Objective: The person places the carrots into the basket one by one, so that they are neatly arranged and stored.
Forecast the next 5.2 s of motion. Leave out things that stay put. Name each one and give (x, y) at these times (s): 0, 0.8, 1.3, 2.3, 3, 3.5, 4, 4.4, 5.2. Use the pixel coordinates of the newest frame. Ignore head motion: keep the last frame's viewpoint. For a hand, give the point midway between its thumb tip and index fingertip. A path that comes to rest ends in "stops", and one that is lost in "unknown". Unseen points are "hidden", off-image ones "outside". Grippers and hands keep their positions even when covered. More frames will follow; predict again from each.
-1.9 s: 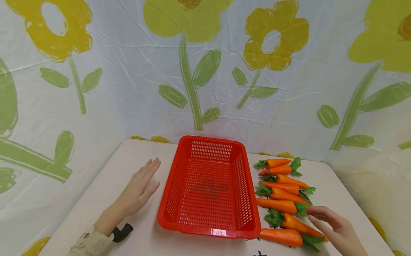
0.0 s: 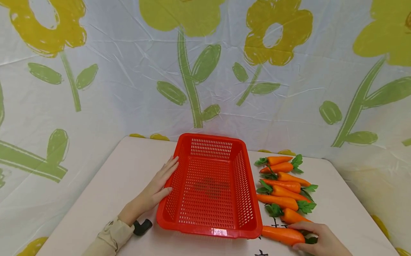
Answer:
orange toy carrot with green leaves: (284, 235) (295, 218) (296, 203) (284, 166) (244, 134) (226, 139) (214, 146) (209, 150) (209, 158)
right hand: (293, 237) (309, 223) (311, 210) (296, 173) (254, 138) (236, 140) (224, 147) (220, 151) (220, 158)

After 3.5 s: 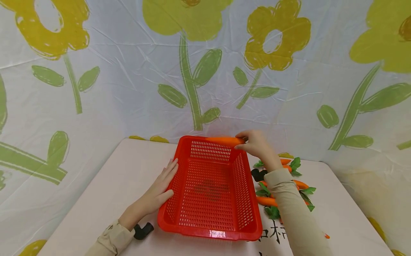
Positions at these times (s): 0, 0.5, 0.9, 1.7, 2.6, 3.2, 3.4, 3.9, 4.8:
orange toy carrot with green leaves: (226, 142) (215, 149) (210, 152) (209, 160) stops
right hand: (236, 143) (224, 149) (219, 153) (220, 160) (222, 162) (222, 159) (219, 154) (229, 143) (262, 163)

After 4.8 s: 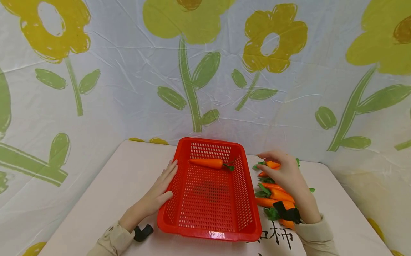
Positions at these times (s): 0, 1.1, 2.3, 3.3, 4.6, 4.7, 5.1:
orange toy carrot with green leaves: (289, 223) (289, 223) (300, 226) (300, 227) (295, 214) (294, 213) (292, 206)
right hand: (260, 163) (306, 218) (317, 234) (321, 233) (313, 222) (312, 220) (310, 212)

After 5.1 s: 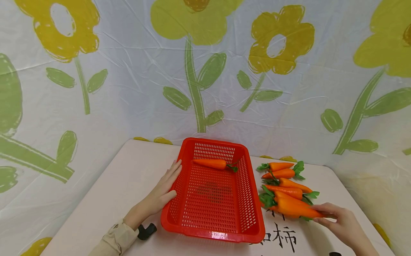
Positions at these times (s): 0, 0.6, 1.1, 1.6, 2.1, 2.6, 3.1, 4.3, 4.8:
orange toy carrot with green leaves: (297, 208) (292, 196) (283, 183) (269, 171) (258, 164) (247, 163) (239, 164) (223, 172) (220, 171)
right hand: (314, 216) (310, 204) (301, 192) (287, 178) (276, 170) (266, 167) (256, 167) (239, 170) (237, 167)

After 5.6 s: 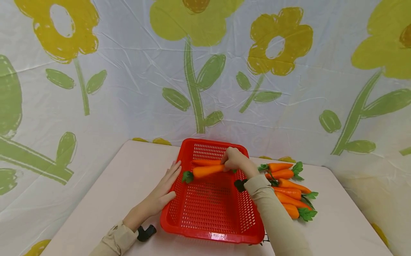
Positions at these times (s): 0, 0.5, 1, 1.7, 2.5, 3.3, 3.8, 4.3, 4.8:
right hand: (223, 167) (222, 172) (223, 175) (223, 174) (226, 173) (228, 168) (234, 157) (243, 161) (260, 173)

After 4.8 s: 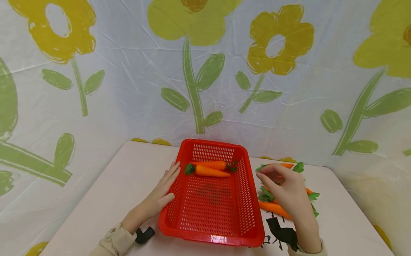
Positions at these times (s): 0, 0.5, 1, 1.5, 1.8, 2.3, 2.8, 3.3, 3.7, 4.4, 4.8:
right hand: (260, 175) (280, 179) (293, 181) (299, 188) unknown

